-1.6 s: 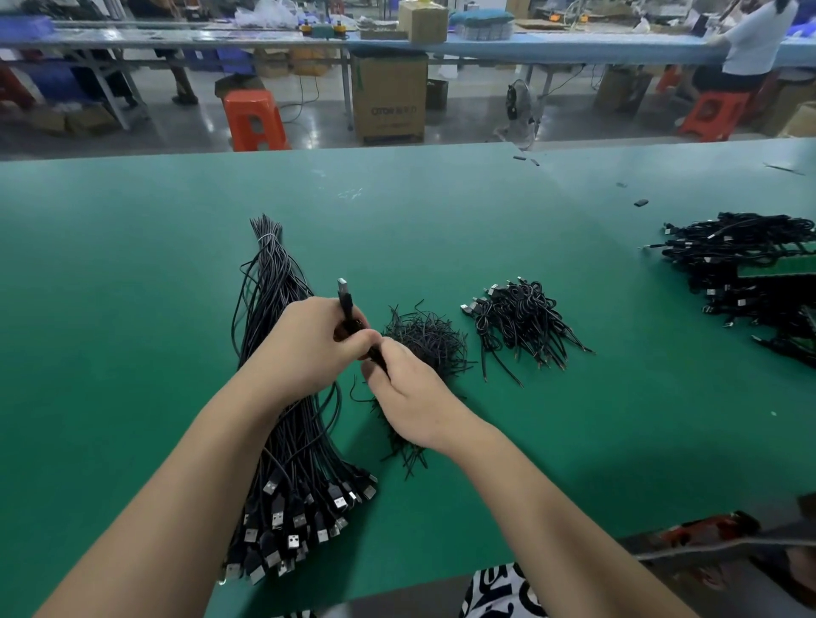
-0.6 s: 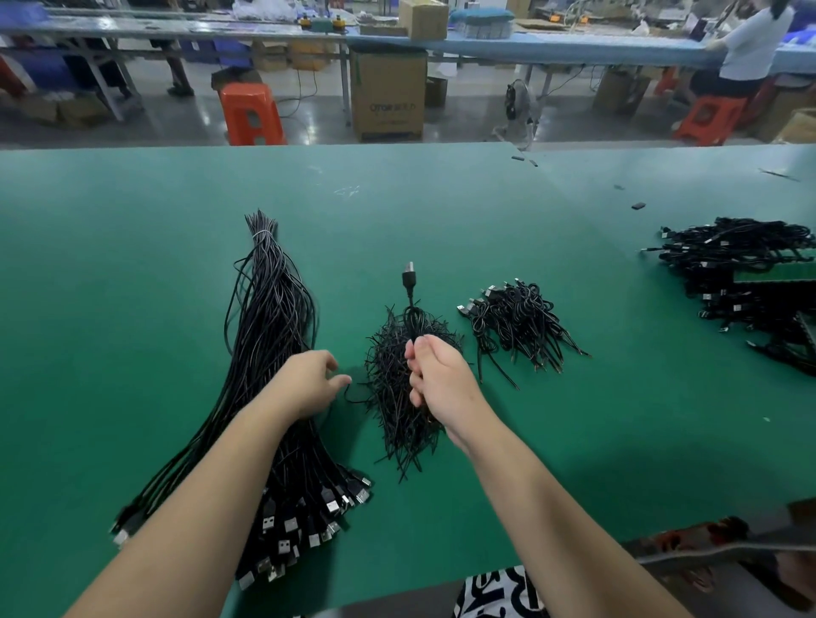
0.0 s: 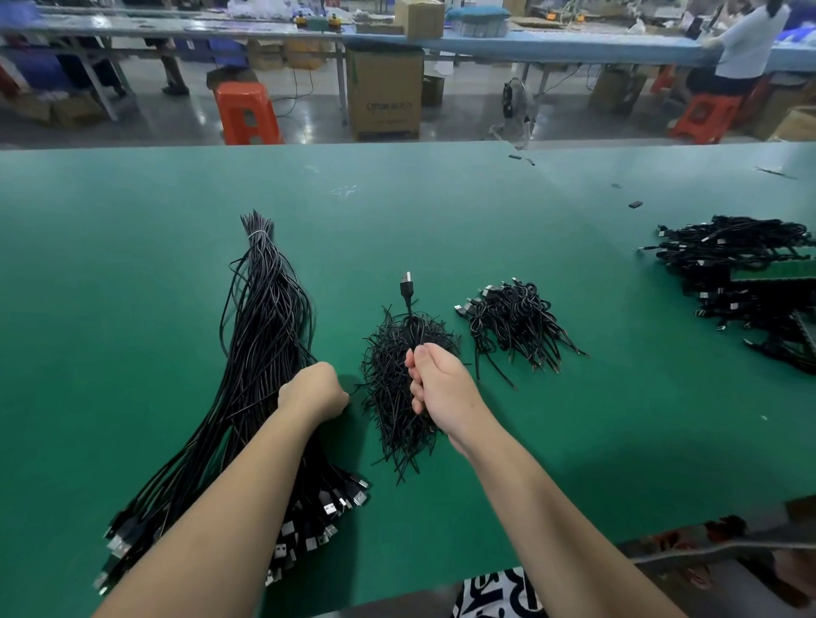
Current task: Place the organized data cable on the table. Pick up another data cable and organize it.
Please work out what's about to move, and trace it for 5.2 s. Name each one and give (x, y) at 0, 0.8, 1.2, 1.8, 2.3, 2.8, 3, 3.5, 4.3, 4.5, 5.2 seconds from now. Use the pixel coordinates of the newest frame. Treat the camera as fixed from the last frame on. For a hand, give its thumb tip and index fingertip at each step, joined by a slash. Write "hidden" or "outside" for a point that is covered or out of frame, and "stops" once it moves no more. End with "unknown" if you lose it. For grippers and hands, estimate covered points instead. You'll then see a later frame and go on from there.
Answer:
black USB data cable: (416, 342) (377, 357) (386, 346) (396, 347) (396, 349) (395, 365) (384, 376) (381, 363) (364, 381) (368, 383) (366, 366)
black twist tie: hidden (359, 362) (386, 354) (397, 351) (393, 353) (391, 360) hidden hidden hidden hidden (351, 352)
left hand: (339, 393)/(329, 404) (363, 353)/(371, 355) (378, 365)/(392, 362) (382, 357)/(382, 361) (377, 358)/(375, 360) (356, 353)/(379, 363) (362, 355)/(378, 365) (371, 353)/(379, 362) (369, 359)/(370, 374) (367, 370)/(371, 378) (351, 359)/(352, 371)
right hand: (418, 350)/(404, 371) (383, 363)/(373, 352) (394, 349)/(368, 343) (400, 348)/(395, 368) (397, 347)/(391, 370) (389, 357)/(390, 379) (381, 360)/(382, 384) (381, 367)/(395, 386) (372, 383)/(381, 385) (373, 384)/(386, 391) (399, 364)/(369, 340)

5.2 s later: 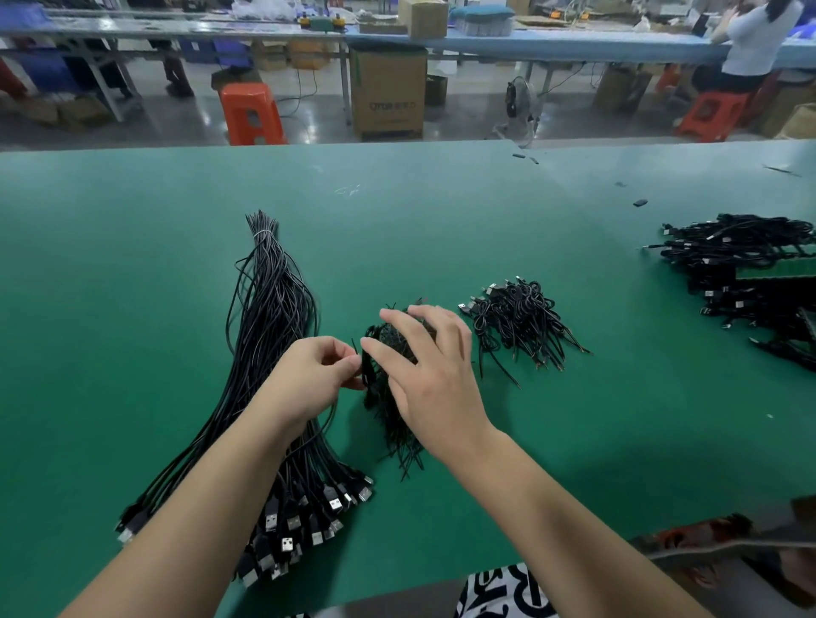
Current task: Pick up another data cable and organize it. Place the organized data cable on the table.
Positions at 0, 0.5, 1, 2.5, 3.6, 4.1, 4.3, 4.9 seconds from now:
black USB data cable: (371, 363) (371, 345) (388, 350) (382, 340) (388, 353) (500, 295) (496, 305) hidden
black twist tie: (356, 349) (365, 350) (381, 342) (363, 335) (386, 352) hidden hidden hidden
left hand: (356, 356)/(357, 368) (359, 353)/(361, 362) (359, 344)/(367, 345) (361, 337)/(362, 352) (380, 344)/(344, 327) (298, 374)/(282, 360) stops
right hand: (404, 361)/(374, 337) (379, 355)/(376, 349) (382, 339)/(372, 358) (379, 358)/(370, 340) (385, 346)/(377, 362) (488, 303)/(513, 312) (492, 305)/(513, 304) (474, 329)/(489, 299)

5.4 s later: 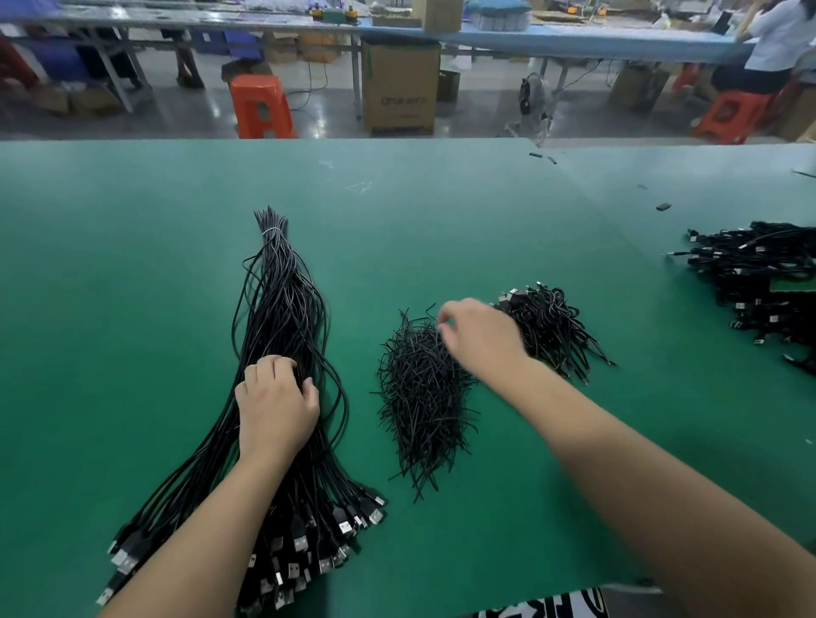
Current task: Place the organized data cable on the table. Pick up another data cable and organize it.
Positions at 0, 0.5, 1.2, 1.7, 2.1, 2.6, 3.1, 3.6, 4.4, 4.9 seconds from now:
black USB data cable: hidden (331, 452) (332, 352) (366, 345) (402, 278) (417, 291) (400, 340) (399, 364) (408, 371) (374, 346)
left hand: (304, 388)/(288, 375) (286, 372)/(290, 375) (298, 379)/(279, 357) (343, 328)/(340, 309) (379, 332)/(382, 370) (375, 282)/(361, 299) (369, 284)/(394, 288) (377, 286)/(423, 289) (378, 353)/(390, 386) (339, 276)/(380, 283)
right hand: (441, 320)/(442, 321) (341, 446)/(331, 446) (378, 307)/(359, 353) (425, 262)/(413, 319) (551, 194)/(505, 219) (474, 256)/(444, 284) (392, 310)/(364, 335) (385, 327)/(371, 361) (408, 344)/(399, 369) (383, 350)/(379, 373)

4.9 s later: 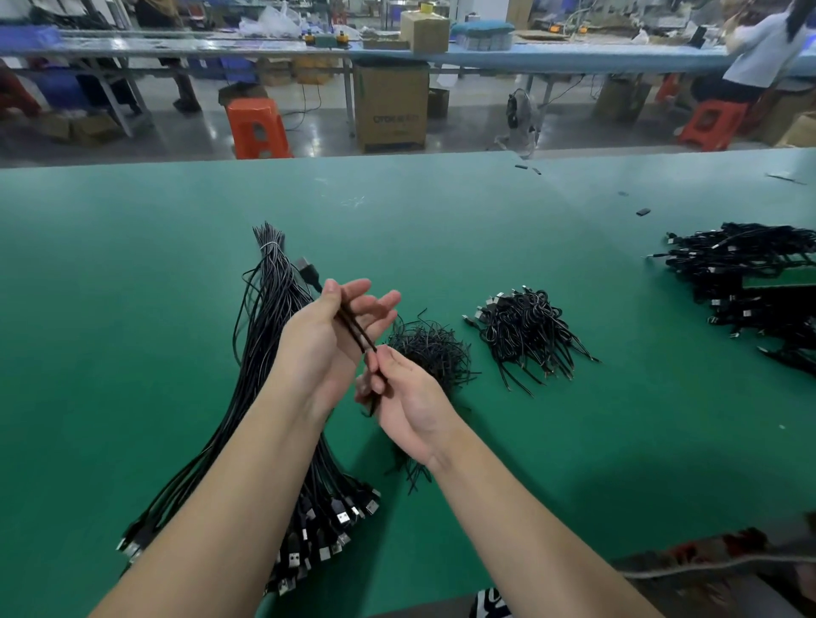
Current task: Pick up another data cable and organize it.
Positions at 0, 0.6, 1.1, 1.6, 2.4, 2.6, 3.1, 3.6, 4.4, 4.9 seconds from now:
black USB data cable: (365, 344) (384, 363) (371, 348) (315, 293) (343, 319) (338, 327) (359, 355) (373, 376) (385, 356) (383, 335)
left hand: (332, 281)/(369, 287) (374, 346)/(374, 383) (360, 304)/(362, 347) (308, 244)/(342, 259) (327, 284)/(360, 300) (325, 272)/(350, 294) (362, 298)/(375, 331) (402, 334)/(414, 375) (401, 340)/(382, 350) (394, 318)/(386, 335)
right hand: (374, 349)/(370, 369) (388, 336)/(383, 341) (371, 320)/(363, 340) (359, 331)/(352, 350) (374, 319)/(378, 354) (350, 358)/(357, 393) (355, 384)/(356, 358) (355, 396)/(364, 374) (384, 365)/(384, 368) (387, 348)/(367, 355)

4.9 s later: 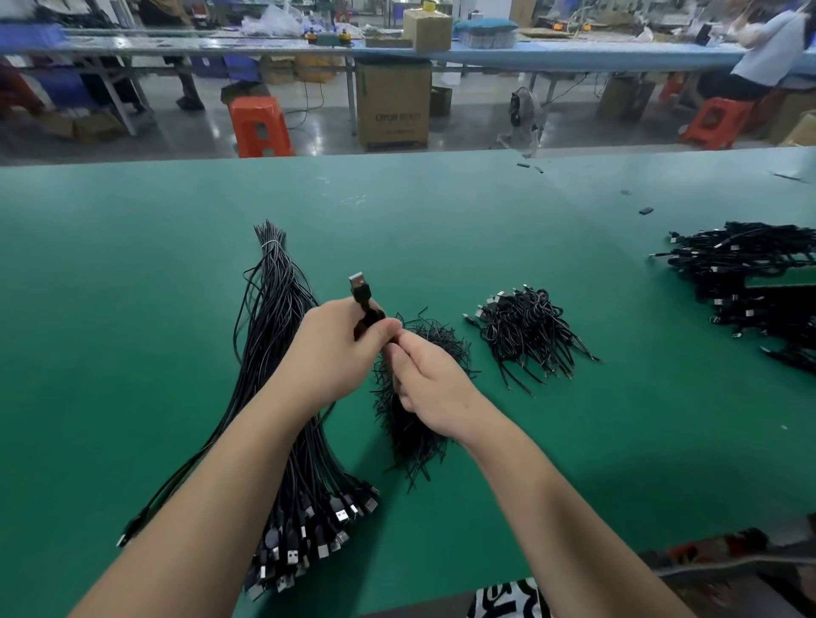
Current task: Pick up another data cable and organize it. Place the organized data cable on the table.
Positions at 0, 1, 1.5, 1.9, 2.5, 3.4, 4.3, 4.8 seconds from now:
black USB data cable: (381, 334) (434, 342) (440, 343) (424, 345) (387, 362) (385, 370) (381, 378) (384, 382)
black twist tie: hidden hidden (358, 398) (371, 385) (399, 358) (388, 363) hidden hidden
left hand: (393, 317)/(385, 333) (372, 385)/(369, 374) (326, 397)/(345, 398) (304, 401)/(311, 407) (372, 366)/(375, 370) (376, 354)/(385, 358) (382, 345)/(379, 385) (377, 365)/(379, 372)
right hand: (386, 347)/(366, 354) (433, 346)/(427, 368) (441, 345)/(432, 366) (421, 348)/(416, 373) (389, 364)/(371, 364) (386, 374)/(389, 400) (380, 378)/(399, 393) (393, 384)/(401, 389)

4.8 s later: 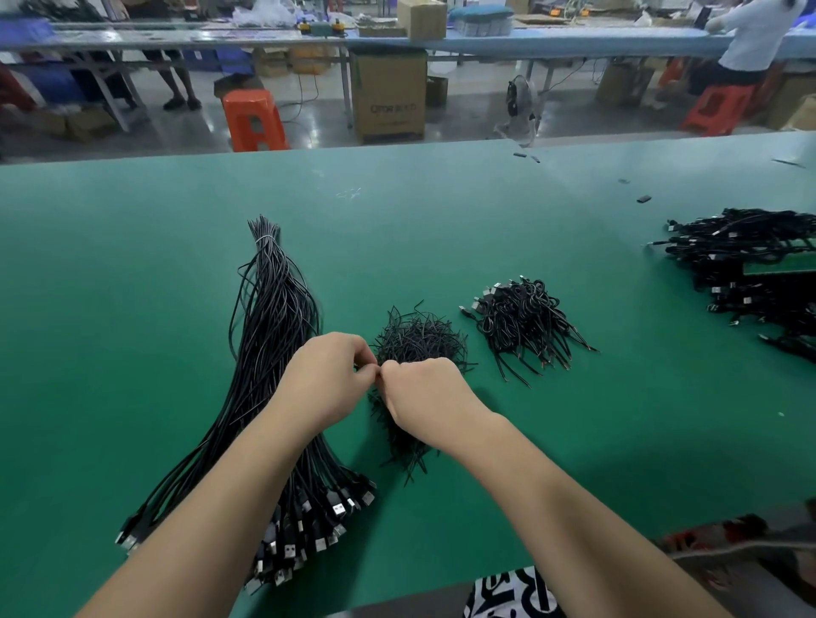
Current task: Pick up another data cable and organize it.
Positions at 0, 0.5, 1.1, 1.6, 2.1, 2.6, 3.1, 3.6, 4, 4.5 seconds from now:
black USB data cable: (379, 376) (398, 358) (392, 357) (386, 333) (380, 349) (378, 345) (370, 345) (399, 368) (377, 345) (385, 345)
black twist tie: hidden (386, 342) (386, 345) (369, 333) (364, 332) (369, 342) (360, 335) (365, 334) (370, 333) (378, 338)
left hand: (371, 359)/(374, 366) (371, 346)/(371, 343) (378, 344)/(368, 352) (369, 338)/(364, 349) (363, 342)/(361, 352) (359, 344)/(362, 351) (354, 334)/(355, 343) (380, 359)/(388, 352) (362, 329)/(364, 340) (367, 339)/(368, 345)
right hand: (388, 378)/(396, 383) (385, 342)/(370, 356) (382, 344)/(376, 356) (383, 338)/(371, 333) (382, 346)/(368, 331) (373, 337)/(373, 334) (369, 356)/(356, 328) (372, 336)/(372, 331) (381, 354)/(371, 317) (380, 338)/(376, 357)

